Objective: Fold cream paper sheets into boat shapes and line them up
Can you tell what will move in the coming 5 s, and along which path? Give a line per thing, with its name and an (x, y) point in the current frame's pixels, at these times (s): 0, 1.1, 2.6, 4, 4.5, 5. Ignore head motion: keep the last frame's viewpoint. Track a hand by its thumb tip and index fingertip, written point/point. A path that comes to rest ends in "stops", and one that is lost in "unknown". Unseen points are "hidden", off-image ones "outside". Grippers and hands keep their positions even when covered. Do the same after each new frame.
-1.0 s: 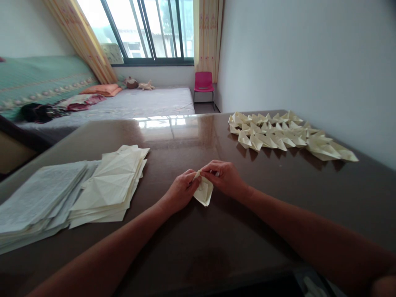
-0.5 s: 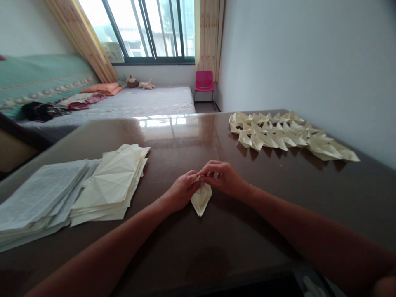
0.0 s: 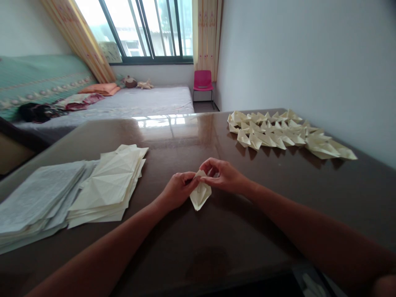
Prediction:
cream paper boat: (200, 193) (200, 189) (206, 176) (195, 180) (199, 183) (199, 181)
left hand: (203, 179)/(199, 189) (201, 179)/(195, 188) (200, 179)/(199, 183) (192, 183)/(193, 169) (186, 177)/(184, 175) (187, 174)/(186, 177)
right hand: (201, 179)/(202, 174) (204, 176)/(204, 178) (211, 184)/(210, 177) (206, 175)/(206, 170) (215, 175)/(213, 170) (217, 176)/(214, 170)

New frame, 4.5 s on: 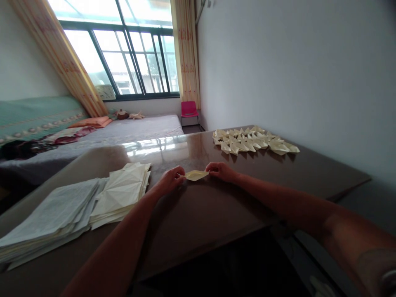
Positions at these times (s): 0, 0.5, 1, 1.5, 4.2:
cream paper boat: (196, 175) (196, 174) (196, 177) (256, 152) (272, 152)
left hand: (186, 179)/(184, 178) (186, 176)/(185, 180) (192, 178)/(193, 179) (191, 176)/(191, 169) (120, 198)/(116, 204)
right hand: (208, 175)/(206, 172) (209, 175)/(207, 172) (203, 173)/(200, 174) (266, 158)/(264, 157) (235, 190)/(229, 192)

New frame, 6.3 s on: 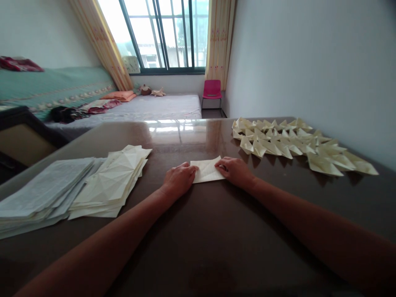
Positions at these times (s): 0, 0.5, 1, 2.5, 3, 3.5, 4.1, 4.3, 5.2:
creased cream paper sheet: (207, 170) (207, 169) (206, 167) (206, 172) (207, 178) (207, 169) (206, 171) stops
left hand: (195, 172)/(197, 169) (207, 183)/(210, 177) (200, 178)/(205, 175) (200, 183)/(206, 182) (196, 184)/(202, 185) (196, 172)/(194, 171) (198, 175)/(197, 177) (198, 175)/(195, 180) (193, 184)/(199, 177)
right hand: (218, 167)/(216, 168) (219, 168)/(216, 167) (213, 176)/(210, 179) (215, 186)/(217, 187) (222, 181)/(215, 184) (217, 169)/(223, 174) (216, 169)/(214, 164) (214, 168)/(213, 169) (216, 169)/(213, 168)

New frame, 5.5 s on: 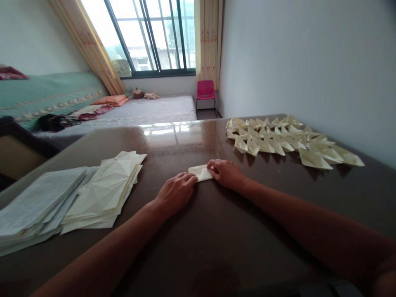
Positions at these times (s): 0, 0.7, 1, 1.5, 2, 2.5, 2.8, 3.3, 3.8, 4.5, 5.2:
left hand: (192, 185)/(199, 181) (189, 189)/(198, 181) (189, 189)/(197, 182) (194, 182)/(193, 183) (193, 182)/(188, 185) (188, 182)/(196, 172) (197, 195)/(202, 180) (196, 193)/(201, 181) (193, 181)/(199, 177) (186, 172)/(189, 170) (200, 188)/(204, 187)
right hand: (212, 170)/(210, 169) (202, 200)/(204, 178) (208, 193)/(214, 182) (209, 181)/(215, 178) (216, 175)/(212, 175) (216, 169)/(207, 169) (215, 168)/(204, 167) (208, 180)/(201, 170) (207, 189)/(202, 162) (210, 170)/(206, 163) (215, 198)/(208, 184)

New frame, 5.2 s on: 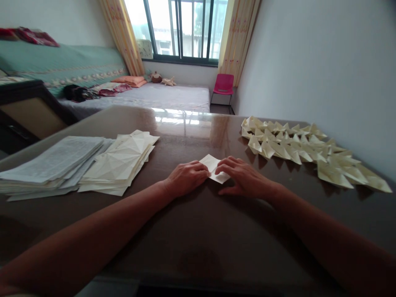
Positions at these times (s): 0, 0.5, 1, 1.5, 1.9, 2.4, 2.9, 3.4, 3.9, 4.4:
left hand: (207, 178)/(211, 178) (196, 181)/(209, 185) (198, 182)/(206, 185) (201, 184)/(211, 182) (203, 186)/(212, 184) (205, 185)/(212, 184) (198, 174)/(203, 173) (203, 185)/(205, 184) (206, 183)/(204, 186) (206, 176)/(199, 178)
right hand: (221, 191)/(216, 176) (220, 181)/(221, 186) (218, 175)/(226, 179) (218, 174)/(226, 178) (220, 181)/(218, 179) (233, 181)/(229, 180) (227, 177)/(225, 178) (222, 167)/(217, 167) (219, 184)/(215, 184) (219, 182)/(216, 185)

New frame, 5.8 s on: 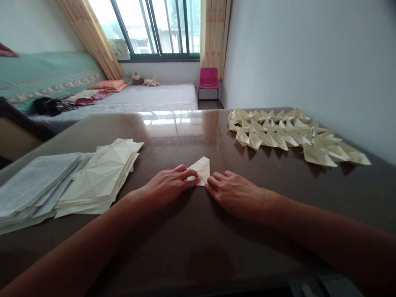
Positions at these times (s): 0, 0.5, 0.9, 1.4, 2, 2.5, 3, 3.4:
creased cream paper sheet: (200, 172) (199, 172) (196, 172) (206, 181) stops
left hand: (188, 187)/(202, 183) (185, 185)/(192, 184) (191, 187)/(188, 190) (192, 191)/(201, 181) (195, 190)/(200, 181) (194, 184)/(200, 183) (192, 173)/(197, 171) (197, 186)/(203, 182)
right hand: (216, 195)/(209, 190) (204, 191)/(207, 185) (208, 183)/(204, 180) (210, 171)/(203, 176) (212, 191)/(205, 180) (211, 181)/(213, 185) (212, 175)/(214, 175) (213, 174)/(214, 174)

